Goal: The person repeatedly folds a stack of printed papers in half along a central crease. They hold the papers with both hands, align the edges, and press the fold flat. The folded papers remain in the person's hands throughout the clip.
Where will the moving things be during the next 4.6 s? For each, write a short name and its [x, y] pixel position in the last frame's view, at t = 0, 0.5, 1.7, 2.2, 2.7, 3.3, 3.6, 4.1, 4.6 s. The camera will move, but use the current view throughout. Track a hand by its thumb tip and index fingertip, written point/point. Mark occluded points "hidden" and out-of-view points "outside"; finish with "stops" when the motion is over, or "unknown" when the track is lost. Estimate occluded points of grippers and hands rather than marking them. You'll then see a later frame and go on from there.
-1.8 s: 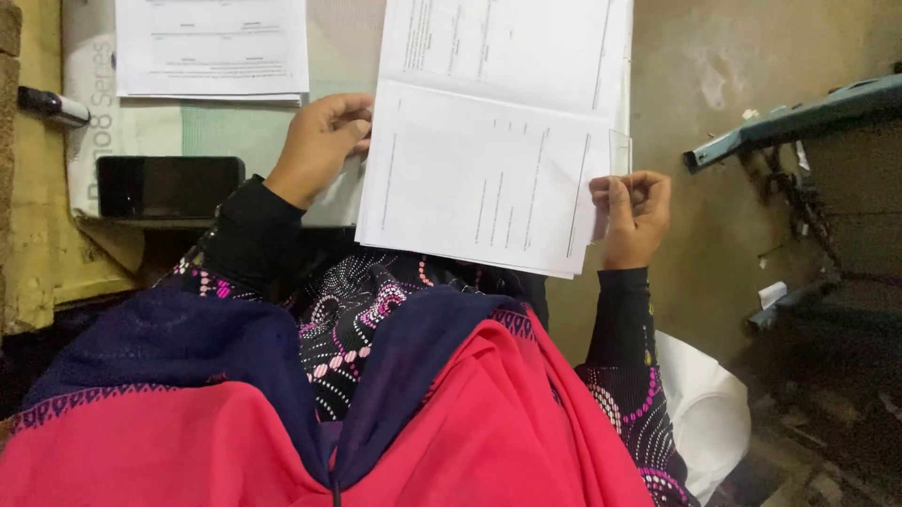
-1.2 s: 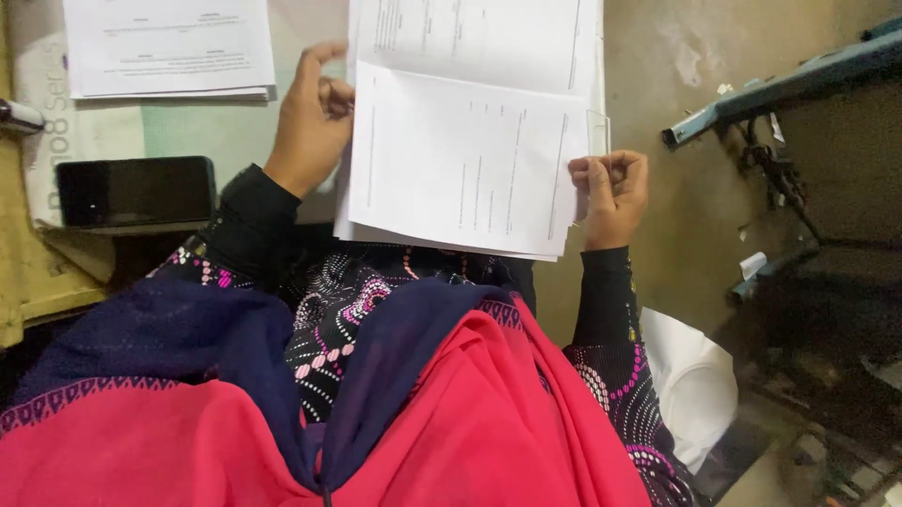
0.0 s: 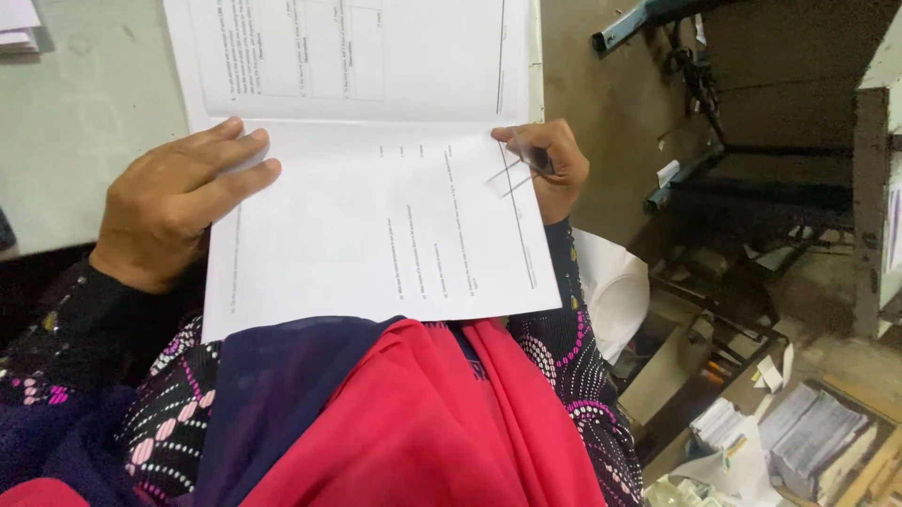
clear plastic folding tool: [513, 169] [514, 168] [533, 99] [542, 81] [383, 86] [538, 93] [546, 85] [400, 108] [420, 98]
white printed paper sheets: [374, 134] [372, 134] [364, 61] [353, 68] [367, 60] [368, 65] [369, 56] [371, 46] [367, 56]
left hand: [240, 166]/[269, 166] [232, 146]/[255, 142] [232, 104]/[166, 66] [265, 121]/[273, 96] [307, 145]/[358, 129] [237, 137]/[230, 148] [215, 148]/[209, 164] [221, 162]/[239, 131] [233, 146]/[232, 142]
right hand: [493, 153]/[514, 152] [501, 152]/[513, 150] [503, 116]/[545, 107] [498, 118]/[533, 114] [382, 122]/[413, 98] [512, 129]/[527, 114] [518, 136]/[543, 123] [435, 108]/[428, 74] [424, 132]/[446, 136]

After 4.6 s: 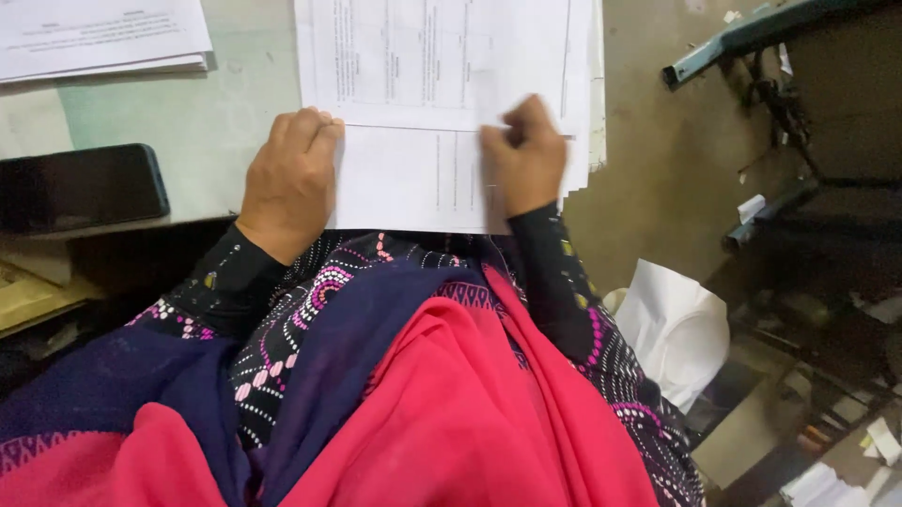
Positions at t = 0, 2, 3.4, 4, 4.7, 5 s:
clear plastic folding tool: [486, 101] [576, 134] [575, 150] [596, 134] [570, 150] [591, 116]
white printed paper sheets: [423, 179] [423, 179] [443, 65] [448, 115] [436, 128] [431, 131]
right hand: [488, 132]/[507, 135] [582, 148]/[596, 139] [582, 165]/[590, 161] [569, 130]/[582, 115] [559, 127]/[565, 126] [571, 122]/[575, 114]

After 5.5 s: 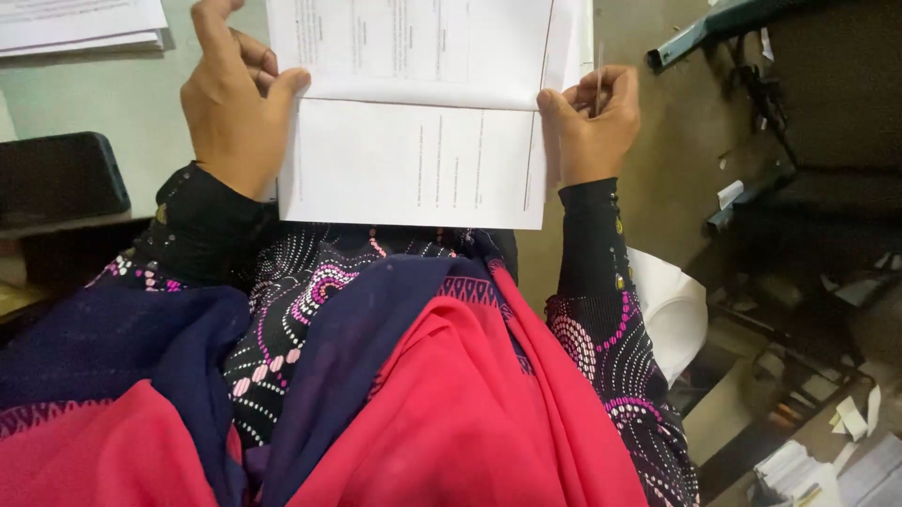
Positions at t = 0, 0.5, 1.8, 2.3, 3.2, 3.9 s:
clear plastic folding tool: [595, 82] [569, 65] [467, 78] [307, 96] [426, 90] [541, 96]
white printed paper sheets: [420, 51] [416, 48] [420, 44] [418, 30] [425, 25] outside
left hand: [300, 73]/[243, 12] [338, 116]/[360, 92] [333, 116]/[374, 94] [255, 56]/[259, 16] [283, 101]/[282, 83] outside
right hand: [544, 95]/[584, 89] [544, 96]/[575, 70] [486, 108]/[490, 83] [331, 111]/[328, 100] [451, 104]/[450, 103] [546, 115]/[556, 95]

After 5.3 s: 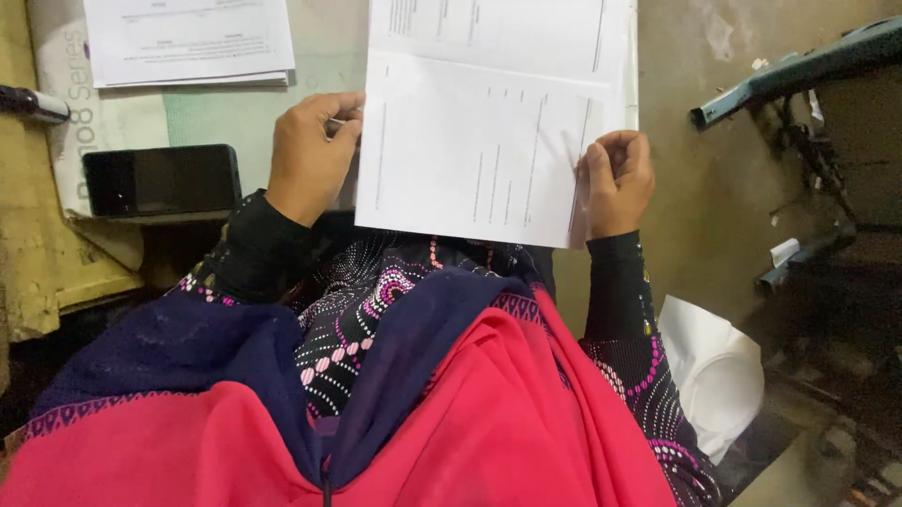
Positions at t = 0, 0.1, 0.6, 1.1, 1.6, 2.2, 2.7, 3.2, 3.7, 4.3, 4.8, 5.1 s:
clear plastic folding tool: [576, 158] [573, 156] [645, 130] [620, 169] [622, 165] [647, 121] [635, 98] [637, 105] [543, 115] [579, 140] [409, 126] [424, 127]
white printed paper sheets: [486, 85] [484, 81] [501, 74] [540, 82] [536, 71] [537, 48] [509, 32] [493, 54] [501, 65] [483, 59] [458, 42] [447, 26]
left hand: [355, 123]/[366, 95] [360, 124]/[370, 95] [400, 98]/[414, 91] [415, 151]/[425, 140] [398, 126]/[411, 135] [397, 117]/[355, 94] [386, 109]/[369, 56] [420, 132]/[449, 115] [441, 149]/[496, 119] [442, 138]/[489, 121] [384, 76]/[423, 55] [381, 102]/[419, 54]
right hand: [597, 148]/[599, 150] [595, 148]/[598, 149] [629, 150]/[636, 143] [607, 148]/[606, 142] [601, 135]/[609, 145] [605, 122]/[629, 108] [593, 117]/[631, 108] [594, 119]/[624, 107] [551, 130]/[555, 105] [585, 137]/[595, 117] [421, 140]/[416, 121] [439, 131]/[435, 114]

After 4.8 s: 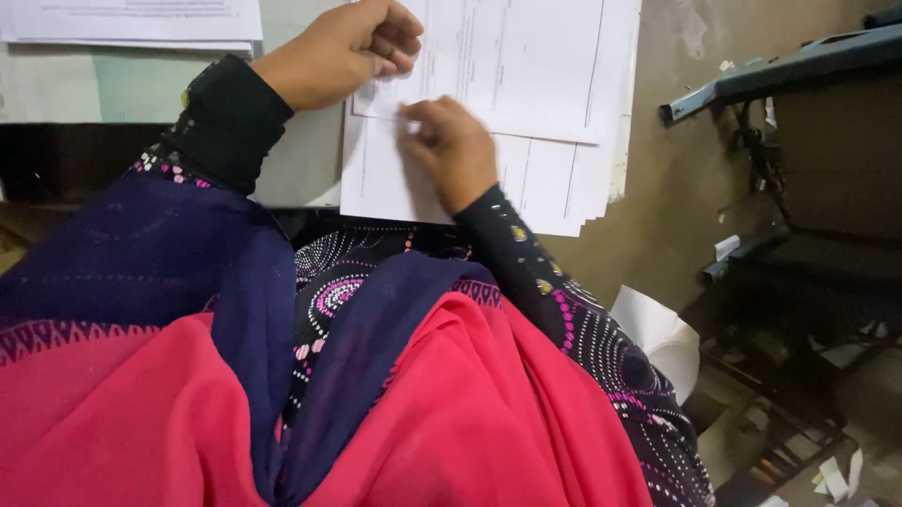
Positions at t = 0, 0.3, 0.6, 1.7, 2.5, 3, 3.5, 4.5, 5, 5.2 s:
clear plastic folding tool: [396, 120] [415, 125] [535, 120] [576, 131] [609, 127] [629, 135] [635, 136] [672, 147] [618, 175] [622, 172]
white printed paper sheets: [486, 63] [482, 64] [485, 62] [511, 16] outside hidden hidden hidden hidden hidden
white printed paper sheets: [524, 180] [524, 180] [524, 180] [524, 180] [524, 180] [536, 72] [537, 92] [541, 96] [552, 125] [555, 121]
left hand: [370, 60]/[416, 41] [365, 89]/[411, 38] [362, 88]/[410, 54] [385, 36]/[367, 36] outside [341, 101]/[357, 89] [351, 95]/[386, 49] [396, 96]/[415, 82] [403, 149]/[423, 139] [395, 138]/[415, 145]
right hand: [408, 136]/[404, 115] [431, 130]/[427, 111] [545, 141]/[544, 130] [586, 147]/[589, 133] [616, 151]/[615, 148] [630, 150]/[629, 150] [632, 156]/[632, 154] [641, 166]/[651, 153] [604, 153]/[622, 157] [615, 149]/[624, 160]

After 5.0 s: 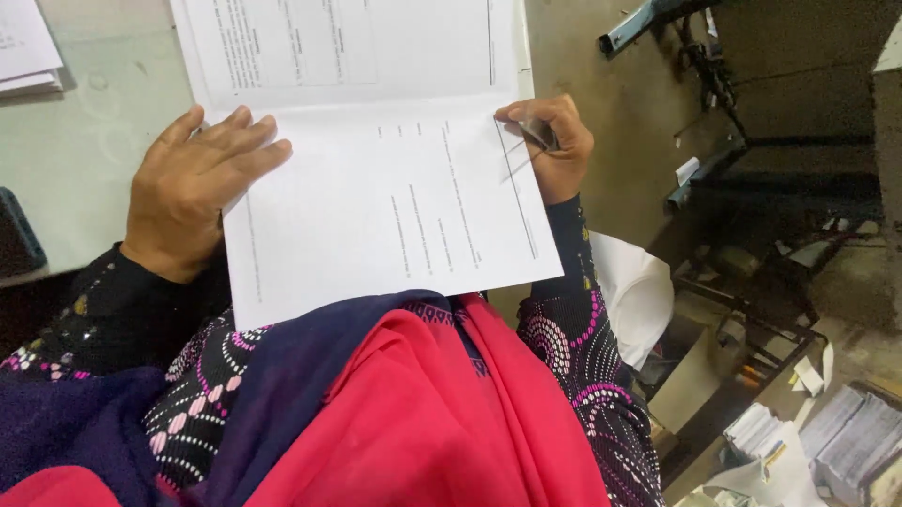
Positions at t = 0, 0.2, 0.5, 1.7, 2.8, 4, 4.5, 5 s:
clear plastic folding tool: [519, 141] [521, 138] [520, 132] [535, 60] [510, 112] [237, 77] outside [501, 69]
white printed paper sheets: [369, 120] [369, 120] [369, 120] [358, 42] [361, 34] outside outside outside
left hand: [260, 160]/[281, 145] [249, 149]/[276, 151] [240, 131]/[260, 135] [247, 94]/[246, 72] [306, 140]/[336, 110] [227, 138]/[230, 115] [233, 143]/[238, 118] [241, 137]/[222, 87]
right hand: [500, 119]/[516, 121] [509, 113]/[520, 125] [500, 113]/[523, 123] [493, 89]/[535, 81] [507, 122]/[518, 103] [273, 83]/[257, 62] [282, 15]/outside [496, 88]/[513, 76]

